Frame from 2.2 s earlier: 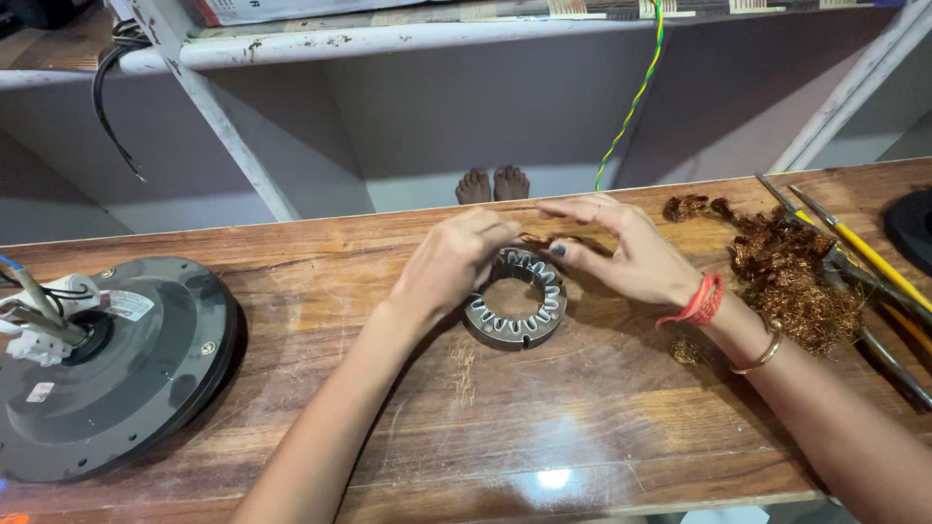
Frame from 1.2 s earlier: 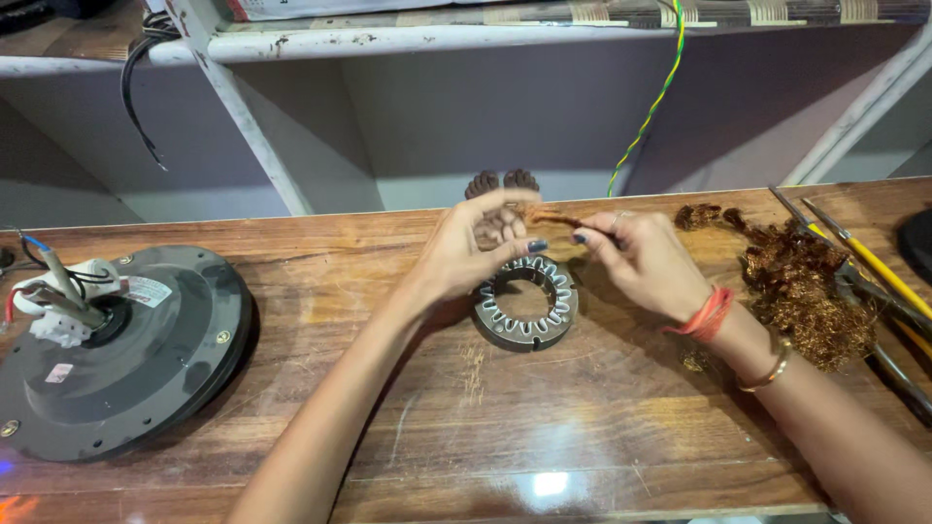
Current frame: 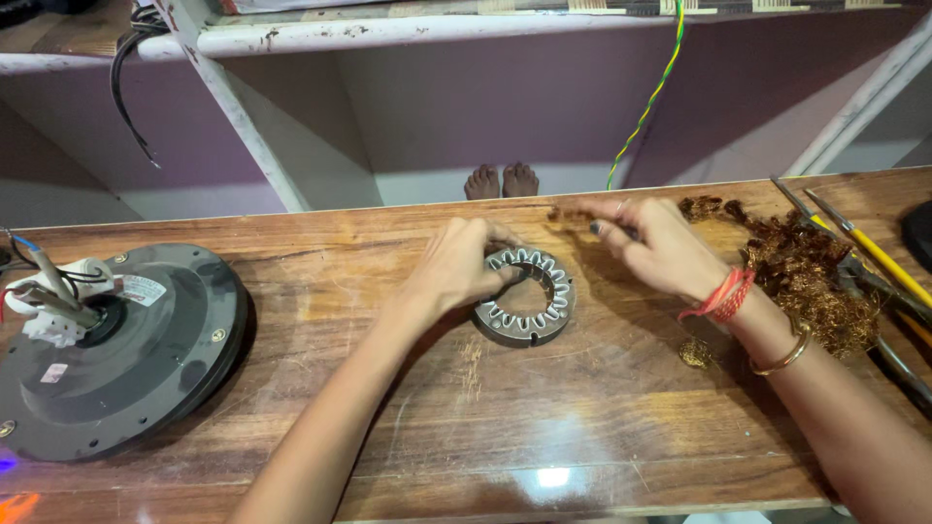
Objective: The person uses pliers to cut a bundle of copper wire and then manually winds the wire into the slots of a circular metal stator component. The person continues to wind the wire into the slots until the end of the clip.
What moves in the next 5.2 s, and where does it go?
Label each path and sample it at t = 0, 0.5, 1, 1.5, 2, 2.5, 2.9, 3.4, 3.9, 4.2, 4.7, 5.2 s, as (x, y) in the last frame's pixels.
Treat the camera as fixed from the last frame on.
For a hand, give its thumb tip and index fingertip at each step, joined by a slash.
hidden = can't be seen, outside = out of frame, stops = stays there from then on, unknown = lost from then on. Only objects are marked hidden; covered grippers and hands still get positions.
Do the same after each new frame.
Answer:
circular slotted metal stator: (524, 295) (560, 298) stops
dark twisted copper wire bundle: (574, 217) (594, 224) (577, 236) (566, 241) (556, 245) (563, 238) (566, 243) (576, 239) (672, 260) (688, 266) stops
small golden wire ball: (695, 352) (695, 352) (695, 352) (695, 352) (695, 352) (695, 352) (695, 352) (695, 352) (695, 352) (695, 352) (598, 248) (516, 187)
left hand: (519, 281)/(521, 251) (539, 279)/(525, 249) (536, 254)/(550, 237) (517, 252)/(534, 237) (520, 249)/(535, 230) (549, 253)/(550, 224) (539, 252)/(544, 240) (543, 255)/(548, 240) (554, 251)/(548, 225) (547, 246)/(548, 222) (594, 266)/(591, 231) (499, 205)/(512, 179)
right hand: (606, 228)/(585, 206) (591, 227)/(579, 217) (577, 244)/(566, 223) (578, 245)/(567, 226) (570, 255)/(561, 253) (590, 240)/(574, 236) (588, 241)/(576, 248) (601, 239)/(586, 235) (702, 254)/(698, 243) (706, 342)/(689, 316) (619, 257)/(600, 227) (758, 249)/(723, 253)

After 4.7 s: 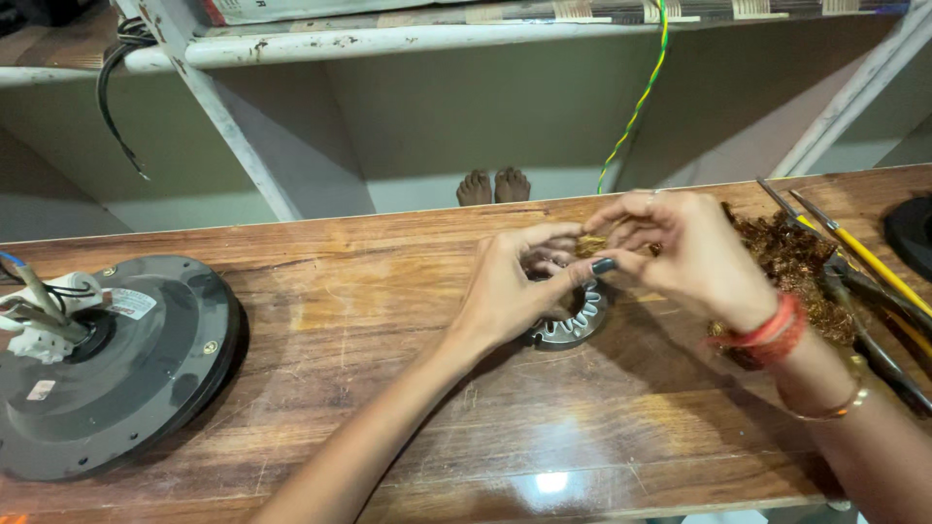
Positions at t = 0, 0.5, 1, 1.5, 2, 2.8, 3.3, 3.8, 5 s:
small golden wire ball: (588, 247) (504, 188) (489, 193) (556, 256) (510, 216) (484, 196) (469, 184) (466, 192) (427, 175)
left hand: (584, 266)/(581, 230) (488, 206)/(501, 180) (477, 204)/(484, 186) (550, 251)/(555, 242) (506, 217)/(511, 204) (473, 215)/(490, 198) (458, 195)/(459, 172) (458, 208)/(469, 193) (421, 183)/(426, 153)
right hand: (609, 255)/(590, 226) (746, 244)/(713, 249) (863, 206)/(865, 214) (635, 248)/(640, 204) (604, 221)/(587, 219) (632, 203)/(621, 199) (665, 174)/(655, 171) (715, 143)/(703, 142) (731, 149)/(720, 144)

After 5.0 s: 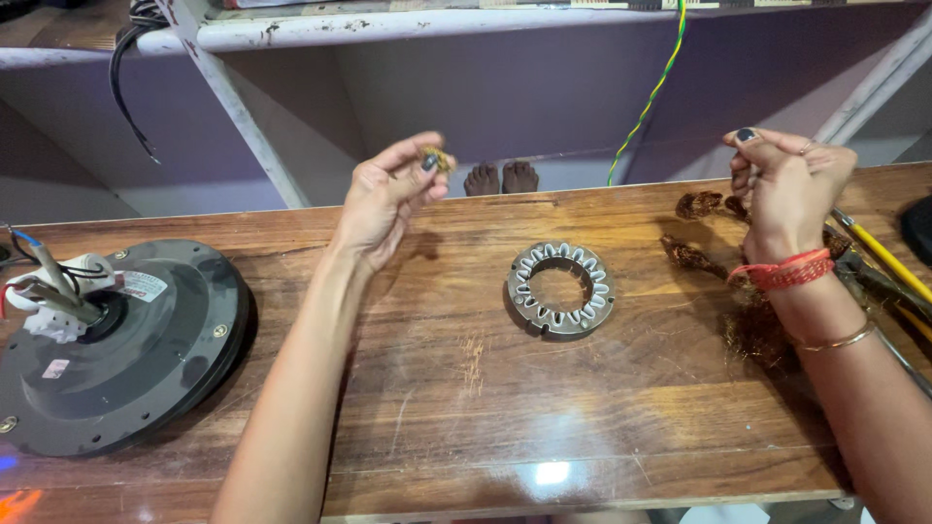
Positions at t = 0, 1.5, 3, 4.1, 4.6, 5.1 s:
circular slotted metal stator: (559, 290) (568, 286) (560, 253) (563, 263) stops
small golden wire ball: (437, 160) (408, 288) stops
left hand: (430, 169)/(436, 138) (563, 345)/(560, 217) (561, 332)/(589, 180) (559, 329)/(593, 191) stops
right hand: (749, 140)/(737, 135) (587, 260)/(576, 248) (584, 267)/(574, 258) (591, 275)/(584, 269) (584, 276)/(575, 275) (586, 287)/(572, 290)

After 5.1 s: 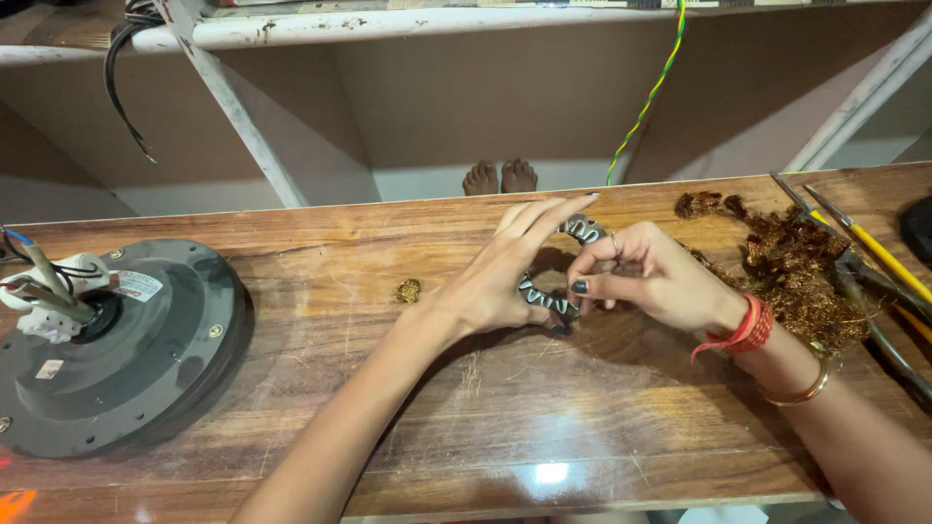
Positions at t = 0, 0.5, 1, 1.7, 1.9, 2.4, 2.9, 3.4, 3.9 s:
circular slotted metal stator: (561, 268) (560, 266) (559, 266) (557, 264) (555, 262) (555, 264) (563, 267) (574, 275) (577, 258)
left hand: (558, 328)/(593, 196) (552, 329)/(590, 200) (556, 333)/(591, 198) (556, 332)/(575, 205) (559, 333)/(576, 205) (554, 332)/(580, 207) (557, 325)/(590, 206) (561, 316)/(623, 218) (559, 305)/(591, 211)
right hand: (585, 288)/(571, 291) (599, 277)/(586, 289) (581, 273)/(574, 290) (595, 284)/(572, 255) (597, 280)/(578, 256) (586, 294)/(575, 284) (578, 295)/(571, 286) (590, 288)/(600, 283) (578, 285)/(597, 283)

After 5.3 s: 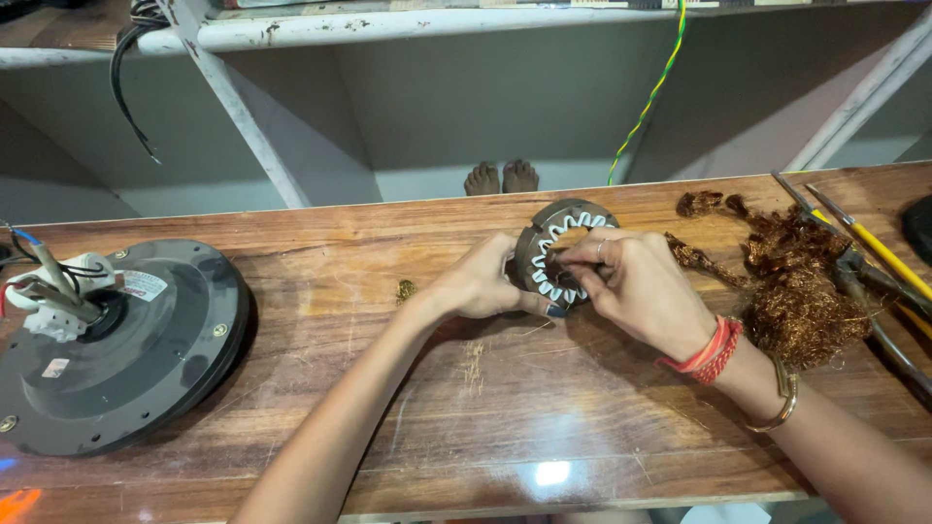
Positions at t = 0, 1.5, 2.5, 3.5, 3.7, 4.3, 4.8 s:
right hand: (579, 273)/(563, 256) (572, 301)/(565, 293) (601, 302)/(582, 295) (654, 362)/(628, 363) (717, 413)/(679, 407) (576, 316)/(581, 300) (657, 315)/(646, 319)

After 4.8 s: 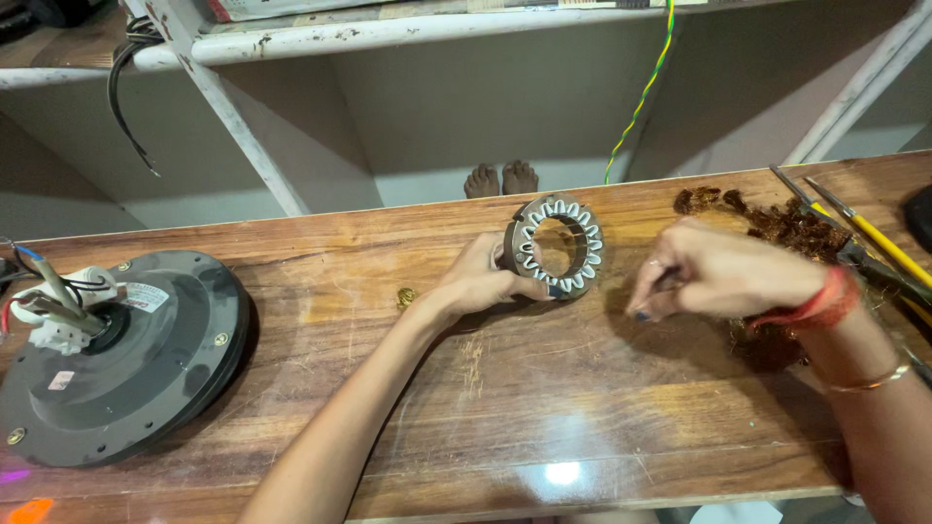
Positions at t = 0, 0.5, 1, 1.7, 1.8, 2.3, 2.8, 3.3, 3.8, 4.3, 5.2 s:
circular slotted metal stator: (555, 249) (551, 246) (545, 238) (516, 209) (515, 208) (521, 218) (535, 230) (538, 231) stops
small golden wire ball: (406, 298) (406, 298) (406, 298) (455, 342) (462, 349) (506, 389) (552, 169) (538, 226) (538, 230) (542, 231) (535, 236)
left hand: (542, 298)/(535, 273) (542, 291)/(540, 271) (542, 280)/(538, 265) (516, 253)/(513, 238) (517, 251)/(512, 243) (525, 261)/(520, 241) (534, 278)/(530, 253) (540, 282)/(539, 248) (540, 285)/(537, 246) (539, 284)/(539, 240) (535, 289)/(529, 259)
right hand: (653, 309)/(643, 314) (674, 339)/(653, 339) (669, 329)/(665, 331) (427, 380)/(416, 336) (429, 384)/(423, 347) (570, 398)/(537, 393) (585, 206)/(560, 195) (555, 245)/(538, 238) (563, 249)/(552, 240) (571, 245)/(561, 231) (557, 259)/(559, 256)

